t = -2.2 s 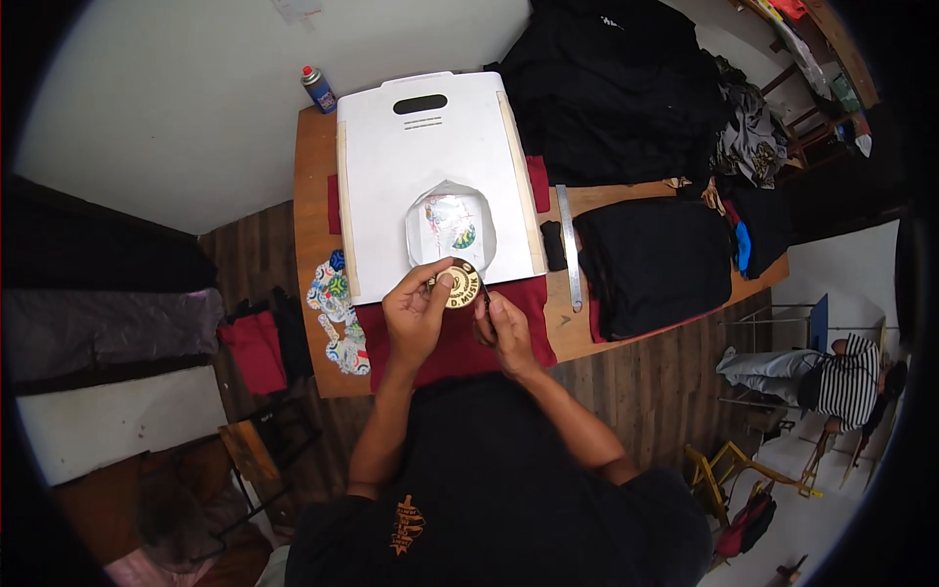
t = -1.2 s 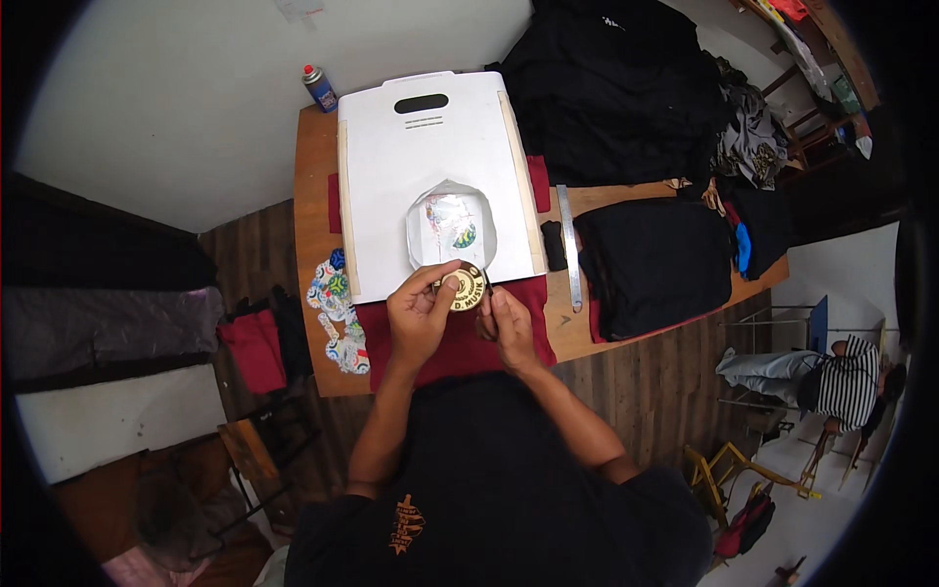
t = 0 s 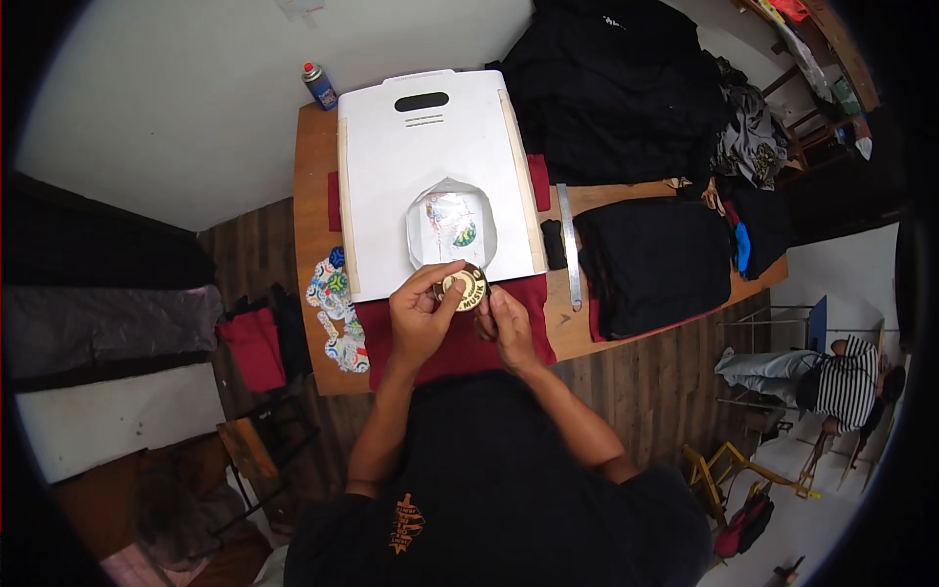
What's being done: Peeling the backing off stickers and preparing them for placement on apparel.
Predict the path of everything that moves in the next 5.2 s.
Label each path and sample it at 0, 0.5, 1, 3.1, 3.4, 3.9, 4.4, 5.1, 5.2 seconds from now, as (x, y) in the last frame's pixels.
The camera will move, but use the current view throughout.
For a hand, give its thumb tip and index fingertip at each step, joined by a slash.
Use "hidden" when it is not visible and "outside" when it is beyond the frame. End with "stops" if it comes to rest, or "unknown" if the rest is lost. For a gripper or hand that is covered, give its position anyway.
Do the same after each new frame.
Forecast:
round gold and black sticker: (462, 288) (462, 288) (462, 286) hidden hidden (461, 281) (394, 282) (341, 311) (341, 311)
small black scissors: (487, 295) (487, 295) (488, 295) (488, 295) (488, 295) (491, 290) (527, 287) (529, 279) (534, 280)
right hand: (492, 290)/(478, 309) (492, 288)/(478, 309) (493, 290)/(479, 310) (492, 291)/(478, 312) (491, 291)/(479, 312) (495, 289)/(482, 310) (530, 283)/(515, 303) (531, 272)/(518, 291) (535, 273)/(522, 292)

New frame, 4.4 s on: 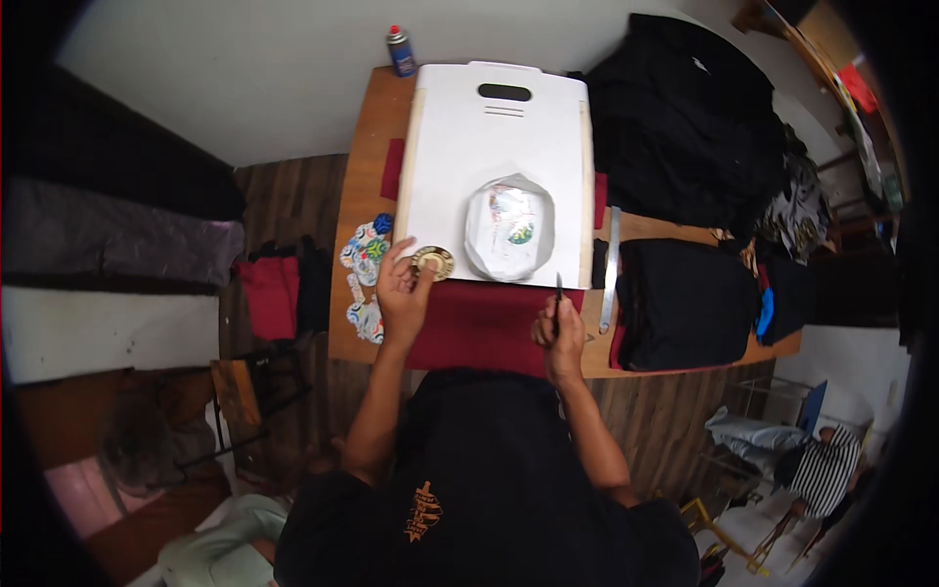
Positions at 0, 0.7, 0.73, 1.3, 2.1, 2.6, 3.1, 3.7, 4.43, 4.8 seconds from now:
round gold and black sticker: (433, 264) (372, 282) stops
small black scissors: (558, 299) (561, 292) (565, 294) (597, 346) (603, 368) (607, 370) (597, 365) (522, 334) (568, 338) (570, 338)
dark red shirt: (481, 326) (481, 326) (481, 326) (481, 326) (481, 326) (481, 326) (481, 326) (456, 315) (476, 326) (480, 329)
left hand: (425, 261)/(406, 233) (368, 278)/(356, 277) (371, 281)/(360, 280) (482, 370)/(496, 354) (524, 393)/(541, 379) (525, 371)/(529, 358) (422, 362)/(415, 355) (369, 321)/(360, 315) (363, 337)/(363, 329) (368, 337)/(365, 327)
right hand: (561, 296)/(542, 312) (564, 286)/(548, 302) (568, 288)/(551, 303) (600, 341)/(582, 352) (608, 362)/(591, 370) (615, 363)/(598, 372) (603, 356)/(587, 365) (510, 338)/(520, 341) (536, 344)/(552, 346) (543, 351)/(563, 350)

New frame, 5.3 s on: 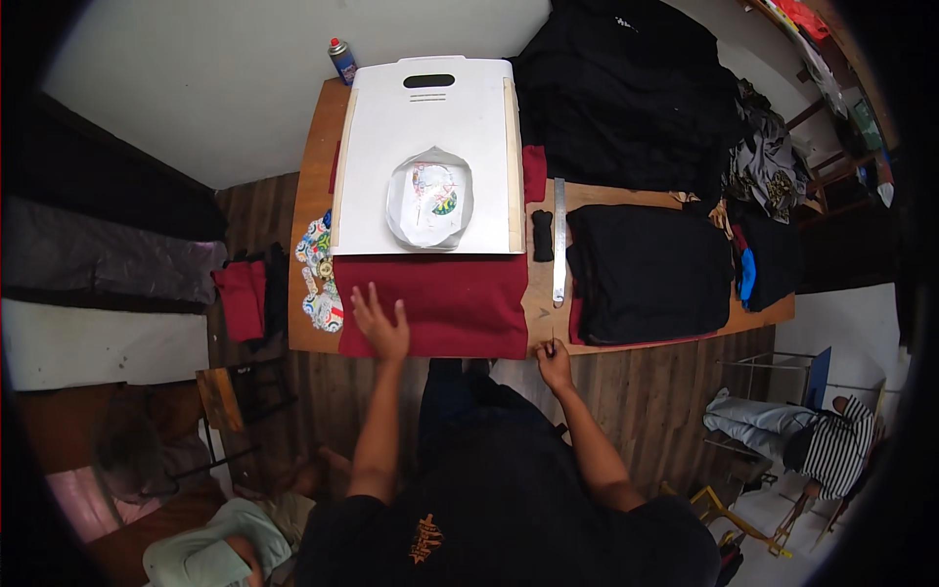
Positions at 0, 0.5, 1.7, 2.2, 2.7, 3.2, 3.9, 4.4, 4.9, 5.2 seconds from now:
small black scissors: (550, 346) (583, 375) (511, 351) (536, 360) (545, 371) (554, 379) (562, 376) (561, 378) (566, 384) (565, 371)
left hand: (388, 302)/(360, 285) (508, 342)/(511, 315) (433, 334)/(425, 320) (499, 347)/(498, 324) (507, 358)/(514, 346) (415, 352)/(407, 353) (472, 343)/(468, 331) (490, 313)/(488, 287) (508, 332)/(511, 310) (496, 344)/(502, 324)
right hand: (531, 340)/(541, 348) (564, 369)/(567, 375) (503, 353)/(504, 342) (523, 354)/(524, 358) (533, 361)/(536, 369) (540, 370)/(543, 377) (547, 366)/(549, 373) (546, 368)/(548, 376) (550, 375)/(553, 384) (549, 362)/(552, 370)

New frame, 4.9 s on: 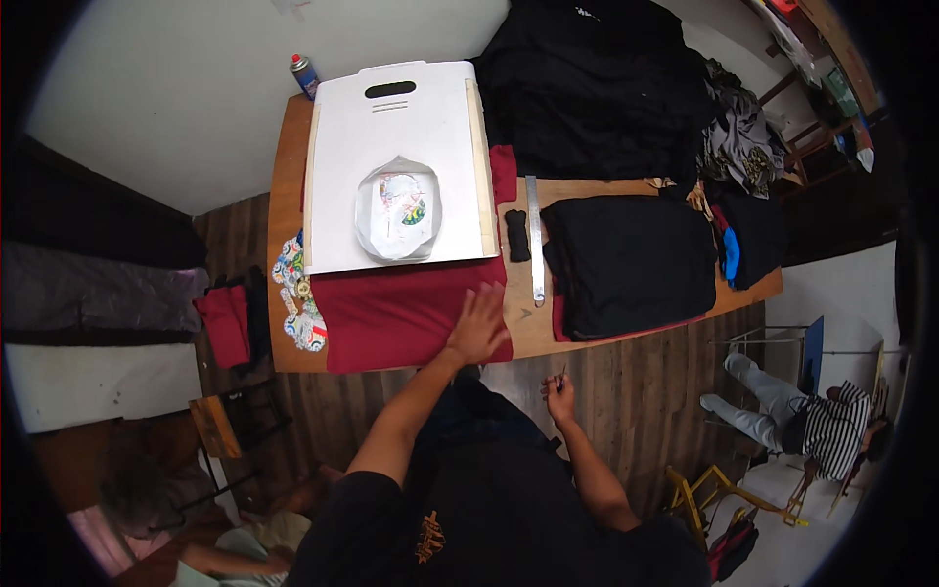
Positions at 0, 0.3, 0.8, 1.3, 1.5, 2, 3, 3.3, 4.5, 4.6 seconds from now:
small black scissors: (560, 380) (558, 367) (486, 347) (515, 370) (408, 341) (329, 330) hidden hidden hidden hidden
white paper tray with scraps: (398, 210) (398, 210) (398, 210) (398, 210) (398, 210) (398, 210) (329, 231) (290, 277) (286, 289) (285, 289)
left hand: (497, 332)/(499, 310) (487, 345)/(490, 324) (404, 364)/(401, 353) (363, 395)/(361, 390) (368, 358)/(374, 357) (328, 336)/(335, 338) (347, 313)/(341, 300) (325, 316)/(314, 304) (305, 317)/(288, 302) (308, 314)/(291, 298)
right hand: (543, 373)/(548, 380) (542, 360)/(545, 367) (473, 343)/(480, 343) (498, 372)/(502, 362) (407, 356)/(405, 338) (415, 328)/(417, 310) (419, 280)/(430, 266) (354, 328)/(364, 308) (510, 249)/(492, 237) (498, 243)/(474, 234)

